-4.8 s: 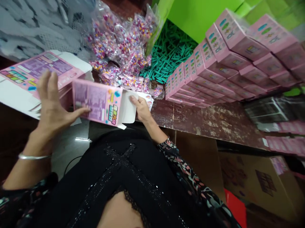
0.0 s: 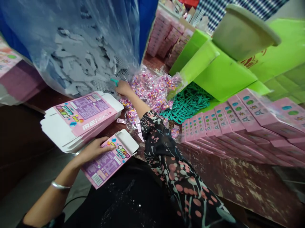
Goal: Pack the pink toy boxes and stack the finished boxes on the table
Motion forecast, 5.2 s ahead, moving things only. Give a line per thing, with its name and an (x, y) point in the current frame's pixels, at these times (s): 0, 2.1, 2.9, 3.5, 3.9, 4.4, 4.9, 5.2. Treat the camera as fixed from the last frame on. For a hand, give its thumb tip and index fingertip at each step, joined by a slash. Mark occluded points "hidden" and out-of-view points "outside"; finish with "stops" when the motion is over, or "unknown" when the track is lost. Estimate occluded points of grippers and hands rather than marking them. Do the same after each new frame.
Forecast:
pink toy box: (108, 160) hidden (124, 149) (128, 146) (130, 149) (132, 152) (132, 151) (138, 165)
clear bag of colorful beads: hidden (155, 118) (143, 123) (135, 125) hidden hidden hidden hidden

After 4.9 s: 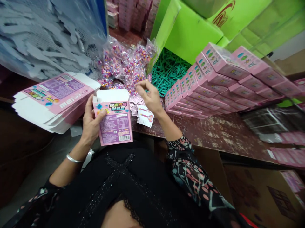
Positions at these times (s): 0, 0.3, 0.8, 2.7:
pink toy box: (115, 121) (122, 131) (121, 134) (247, 29)
left hand: (109, 111)/(96, 96) (113, 113)/(110, 113) (115, 114)/(107, 115) (133, 115)/(131, 114)
right hand: (129, 88)/(130, 89) (129, 111)/(130, 115) (122, 116)/(129, 116) (258, 58)/(265, 40)

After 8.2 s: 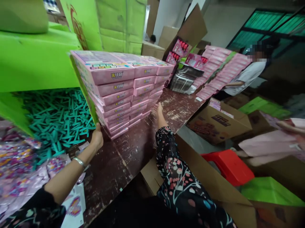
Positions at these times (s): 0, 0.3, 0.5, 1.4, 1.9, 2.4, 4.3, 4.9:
pink toy box: (102, 67) (102, 67) (102, 67) (100, 66) (104, 75) stops
stack of pink toy boxes: (126, 95) (125, 96) (120, 98) (121, 101) (125, 97) stops
right hand: (158, 101)/(154, 103) (187, 78)/(174, 79) (178, 55)/(167, 53) (150, 64)/(149, 58) unknown

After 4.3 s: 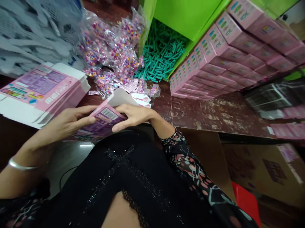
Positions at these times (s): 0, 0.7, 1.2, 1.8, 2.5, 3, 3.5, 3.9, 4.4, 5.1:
pink toy box: (100, 122) (108, 118) (111, 112) (108, 122) (109, 124) (105, 122) (99, 128) (93, 129) (97, 129) (105, 119)
left hand: (99, 121)/(99, 116) (104, 115)/(102, 111) (96, 99)/(84, 81) (88, 97)/(84, 106) (95, 112)/(99, 105) (87, 110)/(87, 107) (97, 135)/(94, 109) (95, 122)/(90, 118) (99, 123)/(95, 118) (107, 110)/(105, 108)
right hand: (108, 133)/(109, 125) (107, 123)/(112, 110) (119, 92)/(113, 81) (100, 96)/(113, 100) (105, 108)/(100, 108) (110, 118)/(106, 103) (121, 107)/(118, 114) (142, 118)/(143, 111) (144, 107)/(144, 108) (128, 90)/(125, 89)

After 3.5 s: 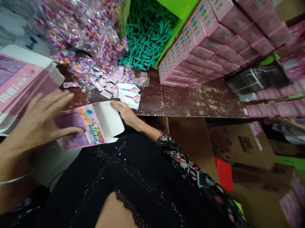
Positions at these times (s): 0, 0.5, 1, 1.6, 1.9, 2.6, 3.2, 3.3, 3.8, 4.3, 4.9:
pink toy box: (83, 127) (76, 128) (82, 128) (90, 115) (73, 125) (81, 122) (82, 122) (81, 122) (82, 123) (81, 122) (85, 121)
teal plastic tool: hidden hidden hidden hidden hidden hidden hidden hidden hidden (145, 72) (137, 65)
left hand: (82, 135)/(72, 106) (77, 121)/(70, 117) (82, 121)/(78, 116) (90, 106)/(88, 103) (78, 113)/(75, 111) (83, 109)/(81, 108) (84, 110)/(82, 109) (83, 110)/(82, 110) (82, 108)/(82, 109) (84, 110)/(81, 109) (87, 108)/(85, 108)
right hand: (105, 101)/(104, 109) (132, 111)/(132, 103) (133, 99)/(133, 100) (111, 80)/(109, 79) unknown

